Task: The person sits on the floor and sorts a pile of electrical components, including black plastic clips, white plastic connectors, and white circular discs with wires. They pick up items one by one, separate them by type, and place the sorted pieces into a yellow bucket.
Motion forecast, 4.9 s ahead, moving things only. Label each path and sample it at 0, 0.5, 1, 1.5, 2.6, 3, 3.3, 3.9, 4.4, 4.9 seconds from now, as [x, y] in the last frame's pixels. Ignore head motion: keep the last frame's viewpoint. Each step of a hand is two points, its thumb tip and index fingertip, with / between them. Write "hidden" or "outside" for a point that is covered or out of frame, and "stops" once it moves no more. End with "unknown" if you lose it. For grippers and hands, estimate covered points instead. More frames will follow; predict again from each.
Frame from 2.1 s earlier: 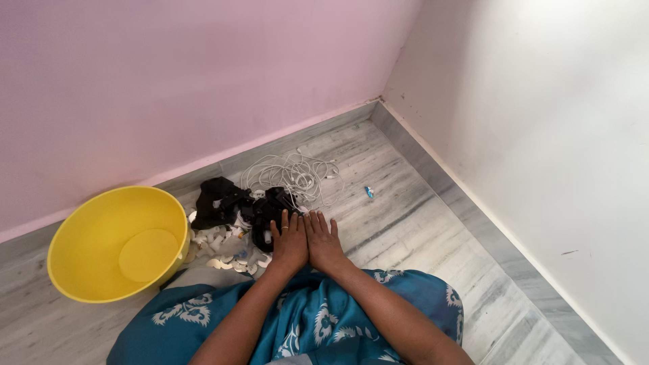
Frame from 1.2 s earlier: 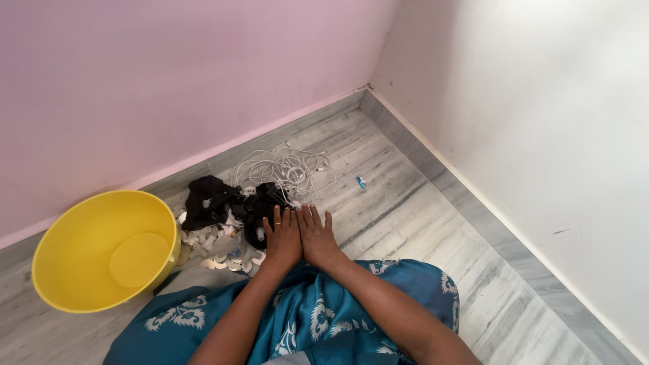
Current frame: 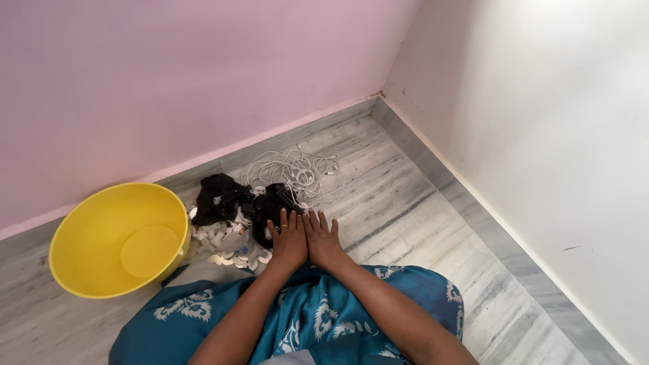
yellow plastic bowl: [120, 240] [120, 240] [120, 240] [120, 240] [120, 240] [120, 240] [120, 240] [114, 239] [86, 257] [58, 272]
black head strap with phone clamp: [263, 229] [263, 229] [263, 229] [282, 238] [360, 192] stops
black strap bundle: [275, 202] [275, 202] [275, 202] [273, 210] [328, 178] stops
black strap bundle with clip: [220, 198] [220, 198] [220, 198] [220, 198] [220, 198] [220, 198] [220, 198] [220, 198] [220, 198] [241, 182]
pile of white discs and connectors: [226, 243] [226, 243] [226, 238] [224, 235] [237, 223] [236, 226] [242, 223] [303, 211] [297, 212] [297, 212]
coiled black cable: hidden hidden hidden hidden hidden [308, 236] [326, 225] stops
left hand: [301, 235]/[299, 214] [300, 236]/[297, 214] [251, 222]/[226, 212] [240, 221]/[207, 230] [253, 271]/[249, 237] [264, 309]/[258, 309] [247, 291]/[246, 282] [173, 257]/[155, 238] [135, 262]/[136, 257] [109, 272]/[100, 263]
right hand: [309, 243]/[305, 214] [308, 241]/[303, 215] [300, 249]/[304, 210] [300, 250]/[302, 211] [294, 223]/[286, 203] [255, 286]/[236, 274] [286, 227]/[285, 209] [253, 233]/[248, 217] [188, 276]/[167, 270] [231, 217]/[229, 209]

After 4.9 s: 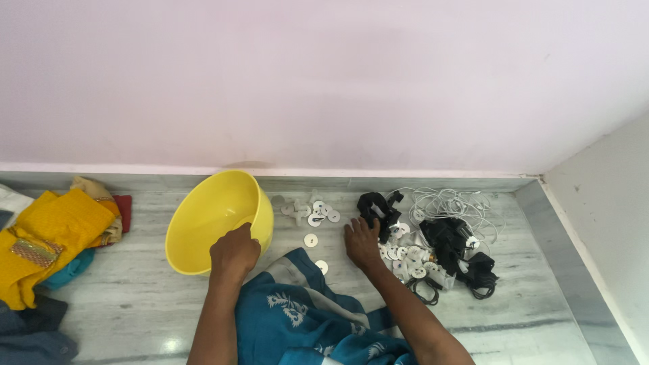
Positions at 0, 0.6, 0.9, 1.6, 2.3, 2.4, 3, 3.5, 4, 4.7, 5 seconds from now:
yellow plastic bowl: [219, 221] [223, 218] [231, 216] [282, 226] [294, 224] stops
black strap bundle with clip: [378, 211] [375, 210] [414, 213] stops
left hand: [252, 240]/[247, 229] [266, 234]/[257, 222] [278, 236]/[273, 228] [314, 260]/[318, 247] [377, 353]/[381, 332] [370, 359]/[374, 341] [380, 357]/[382, 348] [378, 356]/[378, 353] [397, 335]/[391, 319] [346, 227]/[321, 211] [346, 215]/[318, 208]
right hand: [348, 236]/[349, 226] [307, 220]/[314, 203] [372, 223]/[380, 207] [402, 269]/[401, 249] [427, 331]/[427, 327] [423, 351]/[431, 351] [435, 279]/[430, 262] [434, 278]/[430, 265] [453, 337]/[451, 333] [482, 300]/[486, 284] [467, 290]/[467, 273]

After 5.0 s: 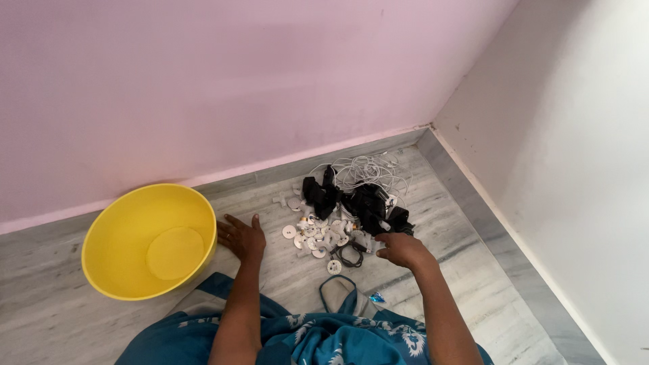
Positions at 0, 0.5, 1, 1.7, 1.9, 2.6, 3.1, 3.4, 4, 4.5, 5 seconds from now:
yellow plastic bowl: [150, 241] [150, 241] [150, 241] [224, 251] [249, 251] stops
black head strap with phone clamp: [398, 220] [398, 220] [398, 220] [396, 223] [393, 223] [403, 215] [388, 271] [391, 263] [343, 260] [342, 248] [343, 259]
left hand: [255, 215]/[222, 216] [319, 205]/[302, 194] [282, 232]/[276, 206] [282, 251]/[288, 230] [315, 258]/[319, 241] [339, 267]/[344, 252] [342, 265]/[370, 280] [334, 258]/[334, 242] [340, 268]/[325, 237] [334, 267]/[317, 226] [313, 252]/[308, 217]
right hand: [379, 254]/[377, 237] [377, 250]/[376, 233] [387, 249]/[386, 232] [395, 246]/[399, 226] [398, 244]/[399, 234] [435, 205]/[434, 204] [444, 241]/[434, 237] [463, 250]/[458, 265] [350, 275]/[339, 238] [355, 267]/[360, 250] [364, 256]/[356, 238]

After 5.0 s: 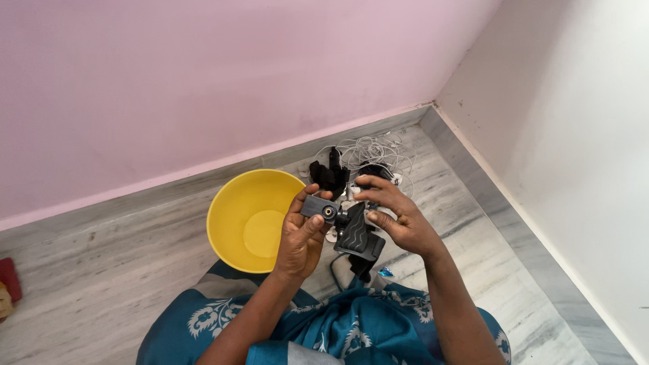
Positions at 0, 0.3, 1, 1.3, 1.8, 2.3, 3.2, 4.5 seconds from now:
black head strap with phone clamp: [349, 227] [344, 235] [337, 221] [344, 240] [340, 228] [342, 229] [339, 223] [339, 229]
left hand: [321, 216]/[315, 186] [323, 211]/[312, 182] [306, 207]/[300, 184] [314, 211]/[314, 183] [312, 202]/[338, 205] [322, 210]/[337, 205] [326, 212]/[329, 196] [333, 216]/[337, 210]
right hand: [368, 218]/[360, 202] [365, 220]/[362, 217] [364, 244]/[358, 243] [355, 228]/[342, 213] [352, 219]/[346, 210] [357, 219]/[349, 208] [352, 223]/[348, 211] [356, 214]/[350, 203]

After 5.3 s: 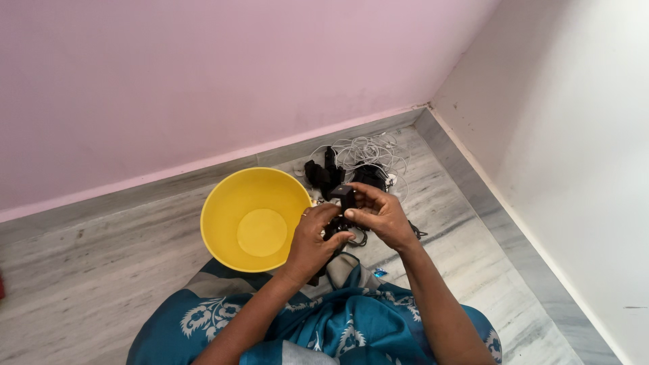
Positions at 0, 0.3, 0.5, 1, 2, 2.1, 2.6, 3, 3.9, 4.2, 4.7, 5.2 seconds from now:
black head strap with phone clamp: [338, 216] [342, 216] [339, 220] [341, 217] [339, 217] [338, 221] [337, 232] [332, 236] [332, 238] [326, 233] [323, 227] [318, 220]
left hand: [355, 237]/[341, 207] [347, 236]/[333, 194] [343, 235]/[334, 199] [337, 235]/[334, 205] [340, 231]/[342, 214] [341, 229]/[343, 215] [333, 222]/[339, 213] [330, 230]/[336, 222] [339, 263]/[337, 229] [336, 248]/[338, 221] [311, 210]/[328, 212] [311, 211]/[318, 207]
right hand: [350, 214]/[348, 187] [364, 214]/[360, 182] [367, 215]/[369, 185] [362, 215]/[359, 187] [350, 216]/[346, 188] [349, 208]/[344, 186] [339, 243]/[343, 185] [333, 255]/[335, 202] [363, 243]/[352, 221] [361, 224]/[359, 214] [326, 238]/[333, 222] [324, 227]/[330, 218]

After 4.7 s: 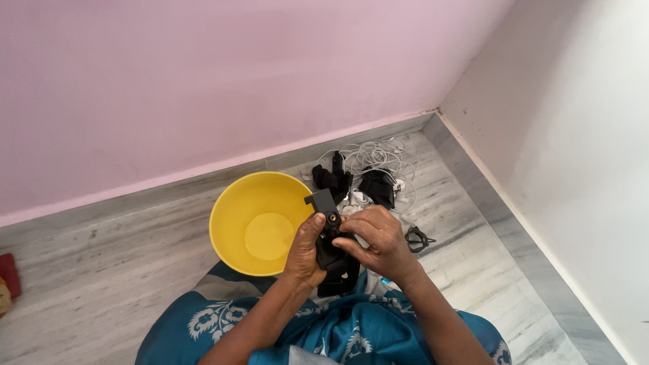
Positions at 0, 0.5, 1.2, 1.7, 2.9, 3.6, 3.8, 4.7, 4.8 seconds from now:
black head strap with phone clamp: [331, 233] [326, 226] [324, 225] [322, 225] [323, 221] [330, 225] [332, 223] [349, 213] [350, 212]
left hand: [319, 216]/[336, 218] [319, 217]/[326, 213] [313, 215]/[324, 218] [311, 212]/[321, 216] [310, 207]/[325, 208] [322, 212]/[338, 212] [321, 208]/[341, 207] [351, 236]/[333, 197] [351, 234]/[327, 195]
right hand: [334, 245]/[342, 229] [332, 234]/[338, 224] [327, 229]/[332, 225] [325, 226]/[334, 217] [325, 222]/[332, 213] [337, 223]/[342, 227] [345, 213]/[338, 219] [363, 202]/[356, 199] [362, 201]/[357, 199]

